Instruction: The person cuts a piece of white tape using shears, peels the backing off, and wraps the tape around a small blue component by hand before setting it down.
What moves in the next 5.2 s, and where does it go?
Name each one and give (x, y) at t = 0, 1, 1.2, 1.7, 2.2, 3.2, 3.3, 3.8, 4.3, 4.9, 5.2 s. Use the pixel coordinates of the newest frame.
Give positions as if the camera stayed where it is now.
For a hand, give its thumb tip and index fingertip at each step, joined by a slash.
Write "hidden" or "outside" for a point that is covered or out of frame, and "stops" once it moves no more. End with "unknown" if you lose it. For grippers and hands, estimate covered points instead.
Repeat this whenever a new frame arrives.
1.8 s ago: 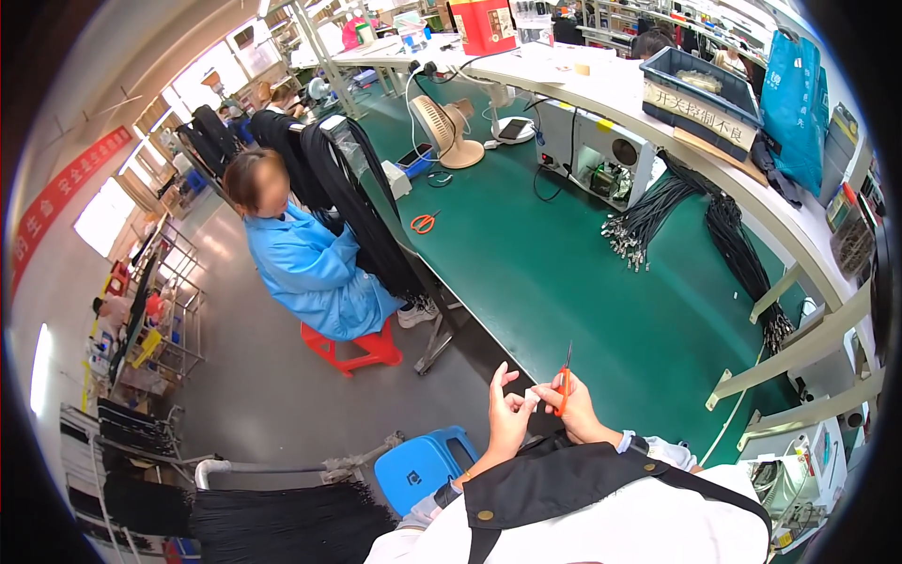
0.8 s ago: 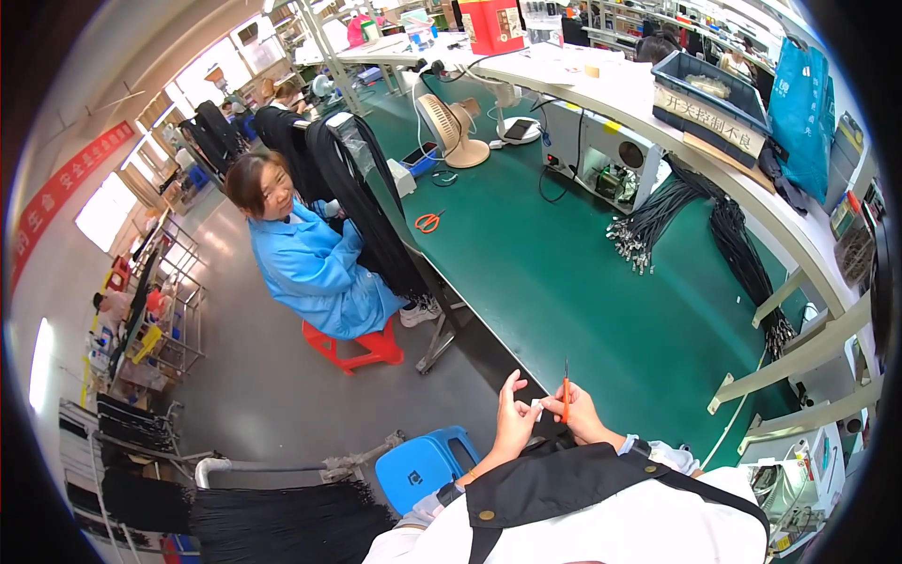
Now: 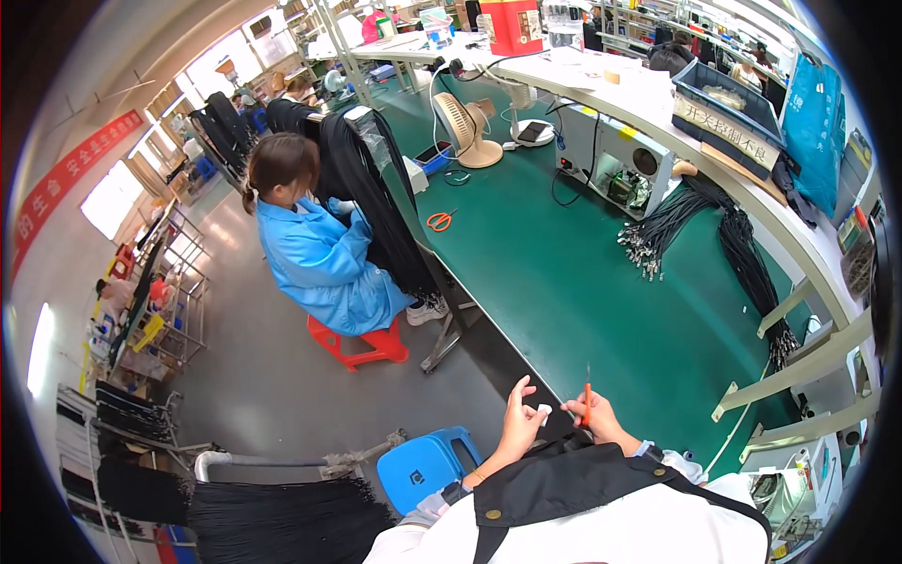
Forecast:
orange-handled shears: (588, 399) (588, 364) (583, 376) (573, 390) (598, 391) (623, 407) (638, 420) (683, 485) (690, 489) (699, 485) (699, 485)
small white tape roll with blue core: hidden hidden hidden hidden hidden (683, 450) (683, 450) (683, 450) (683, 450) (691, 427) (674, 401)
left hand: (545, 412)/(526, 378) (562, 398)/(535, 354) (562, 397)/(546, 360) (558, 404)/(544, 373) (559, 404)/(561, 387) (588, 417)/(586, 427) (599, 430)/(595, 439) (647, 476)/(649, 465) (663, 463)/(671, 452) (692, 424)/(694, 419) (664, 397)/(669, 389)
right hand: (569, 402)/(578, 402) (566, 378)/(578, 376) (560, 391)/(574, 386) (558, 401)/(565, 400) (582, 401)/(590, 401) (599, 408)/(601, 408) (611, 420)/(611, 421) (662, 486)/(664, 487) (684, 502)/(687, 496) (703, 478)/(704, 474) (728, 407)/(720, 405)

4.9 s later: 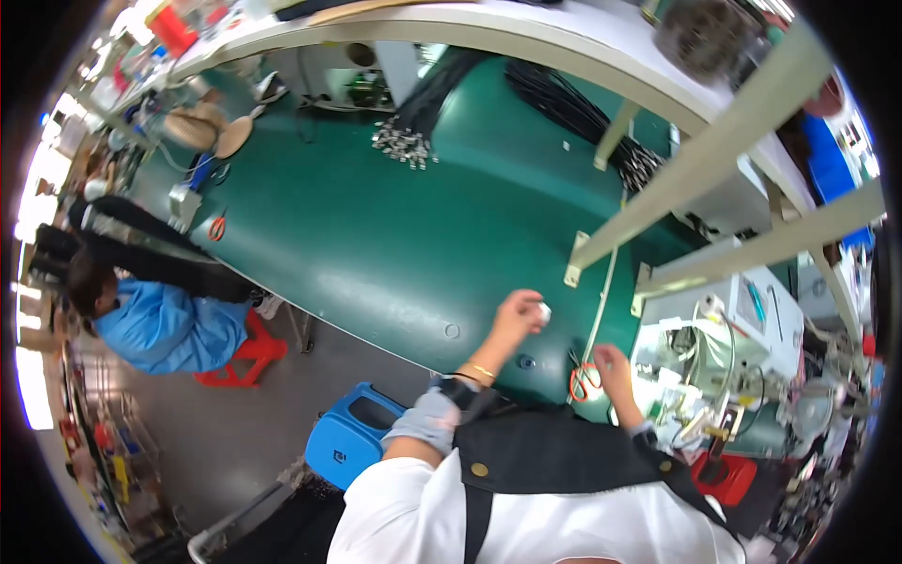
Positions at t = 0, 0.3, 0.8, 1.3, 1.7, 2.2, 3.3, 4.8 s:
small white tape roll with blue core: (540, 313) (468, 315) (408, 341) (405, 327) (411, 329) (405, 326) (397, 320) (454, 347)
left hand: (542, 308)/(543, 300) (453, 314)/(461, 299) (397, 342)/(407, 322) (419, 335)/(404, 325) (424, 334)/(410, 325) (419, 332)/(404, 321) (412, 329)/(396, 320) (462, 350)/(460, 337)
right hand: (596, 356)/(597, 349) (564, 285)/(555, 285) (421, 353)/(434, 346) (420, 325)/(442, 319) (425, 320)/(447, 309) (418, 321)/(439, 306) (413, 317)/(432, 301) (460, 332)/(479, 309)

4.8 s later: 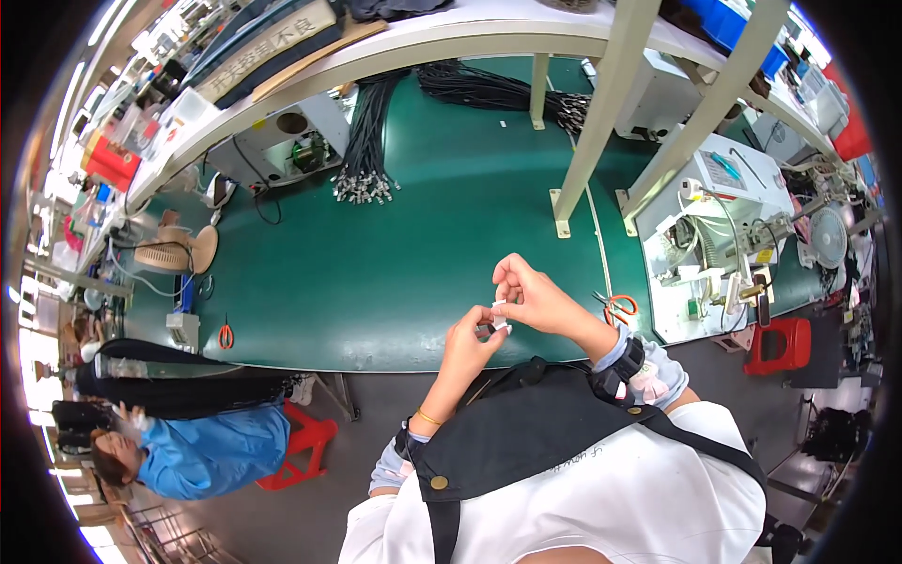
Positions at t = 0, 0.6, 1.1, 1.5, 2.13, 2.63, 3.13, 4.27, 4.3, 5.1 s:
orange-handled shears: (615, 307) (615, 307) (609, 309) (607, 309) (504, 338) (495, 344) (533, 307) (529, 295) stops
small white tape roll with blue core: (498, 326) (539, 342) (541, 329) (514, 331) (470, 352) (469, 353) (444, 332) (427, 322) stops
strip of white tape: hidden (544, 312) (540, 304) (509, 309) (466, 330) (468, 331) (437, 305) (429, 312) (429, 310) (403, 332)
left hand: (505, 329)/(497, 319) (544, 334)/(549, 314) (547, 329)/(546, 303) (521, 339)/(514, 306) (477, 363)/(474, 327) (474, 367)/(475, 329) (453, 341)/(442, 308) (438, 337)/(417, 312) (433, 335)/(412, 314) (418, 326)/(424, 324)
right hand: (497, 309)/(503, 282) (543, 295)/(557, 276) (613, 317)/(617, 308) (606, 316)/(607, 308) (506, 353)/(503, 327) (497, 354)/(498, 334) (536, 321)/(536, 301) (431, 310)/(436, 315) (430, 310)/(435, 314) (413, 333)/(406, 326)

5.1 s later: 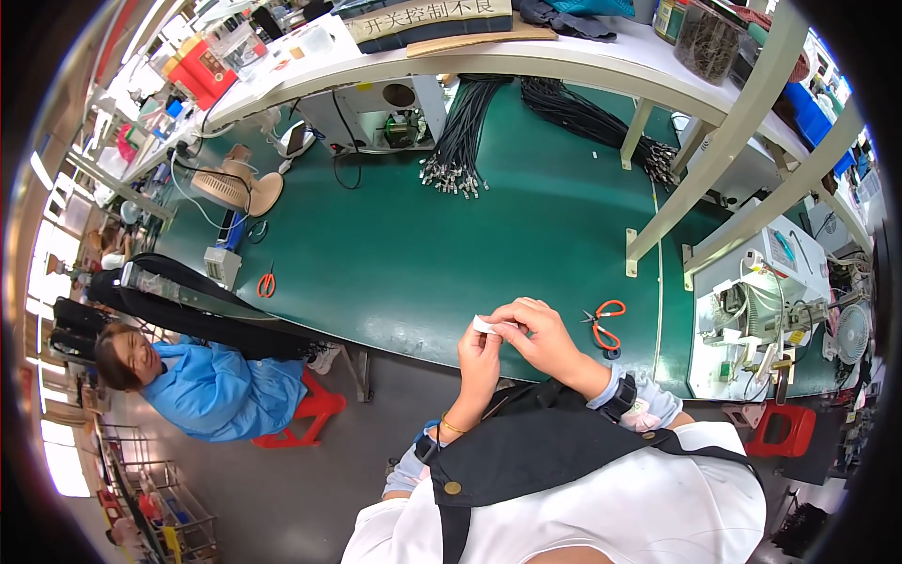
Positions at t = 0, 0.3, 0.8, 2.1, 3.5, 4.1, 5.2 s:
strip of white tape: (483, 326) (489, 326) (491, 324) (485, 332) (488, 320) (486, 319) (548, 385)
left hand: (497, 323)/(501, 323) (499, 326)/(502, 326) (497, 324)/(500, 326) (489, 325)/(488, 334) (490, 315)/(491, 318) (492, 319)/(490, 318) (558, 387)/(555, 405)
right hand: (497, 328)/(493, 320) (504, 326)/(497, 320) (504, 327)/(499, 316) (498, 338)/(508, 332) (501, 328)/(504, 322) (503, 320)/(506, 320) (546, 398)/(507, 383)

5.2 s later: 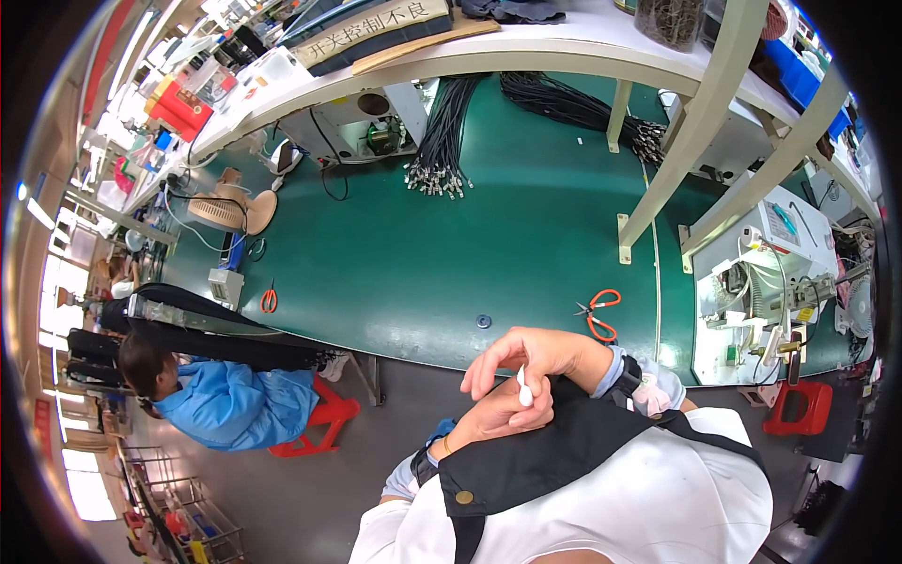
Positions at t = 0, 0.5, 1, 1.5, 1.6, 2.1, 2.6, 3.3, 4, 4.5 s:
small white tape roll with blue core: (483, 321) (483, 321) (483, 321) (483, 321) (483, 321) (483, 321) (483, 321) (525, 333) (496, 355) (511, 355)
strip of white tape: (524, 388) (487, 360) (486, 348) (457, 329) (464, 329) (481, 331) (493, 333) (518, 333) (487, 349) (500, 345)
left hand: (534, 389)/(534, 407) (490, 359)/(493, 381) (478, 338)/(489, 363) (458, 325)/(467, 323) (465, 329)/(473, 327) (505, 349)/(513, 363) (491, 334)/(483, 325) (520, 331)/(517, 319) (486, 350)/(490, 345) (498, 342)/(510, 334)
right hand: (522, 401)/(484, 387) (488, 353)/(492, 356) (488, 352)/(490, 351) (500, 326)/(492, 323) (504, 316)/(489, 315) (506, 344)/(487, 350) (579, 339)/(561, 341) (565, 323)/(555, 319) (500, 353)/(509, 345) (512, 325)/(522, 318)

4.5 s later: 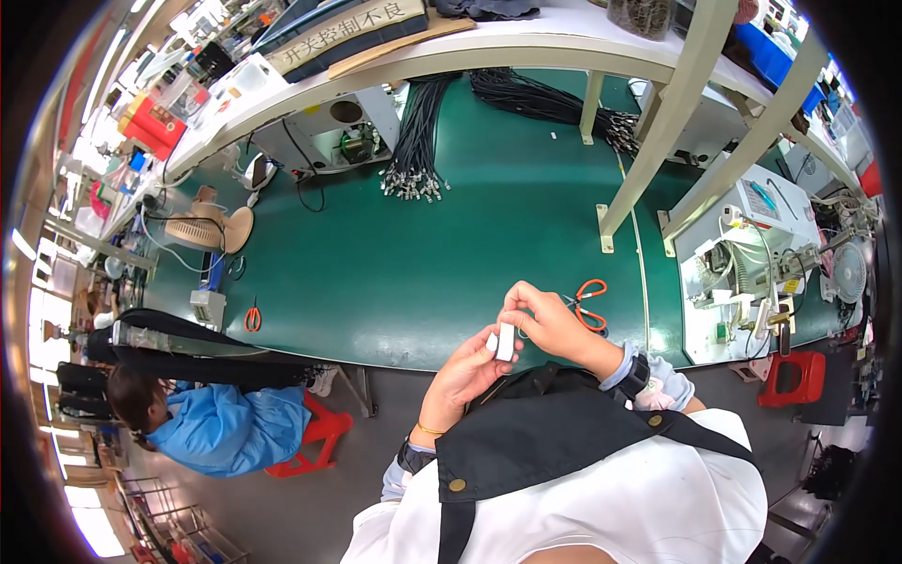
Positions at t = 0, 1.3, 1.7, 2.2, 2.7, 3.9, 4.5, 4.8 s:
orange-handled shears: (585, 302) (585, 302) (577, 313) (558, 328) (551, 335) (573, 312) stops
small white tape roll with blue core: (505, 351) (540, 351) (526, 336) (522, 337) (527, 341) (462, 310) stops
strip of white tape: (492, 343) (547, 354) (524, 338) (531, 346) (535, 350) (497, 325) (488, 383) (485, 386)
strip of white tape: (507, 334) (542, 332) (522, 315) (521, 314) (528, 316) (513, 277) (484, 359) (478, 367)
left hand: (490, 340)/(501, 331) (545, 349)/(546, 331) (530, 335)/(527, 313) (530, 346)/(525, 316) (533, 351)/(530, 317) (497, 330)/(499, 314) (495, 371)/(478, 372) (490, 371)/(475, 372)
right hand: (503, 321)/(512, 313) (548, 288)/(554, 286) (584, 309)/(585, 299) (560, 336)/(556, 322) (555, 342)/(553, 331) (509, 287)/(507, 290) (489, 349)/(488, 368) (482, 363)/(477, 377)

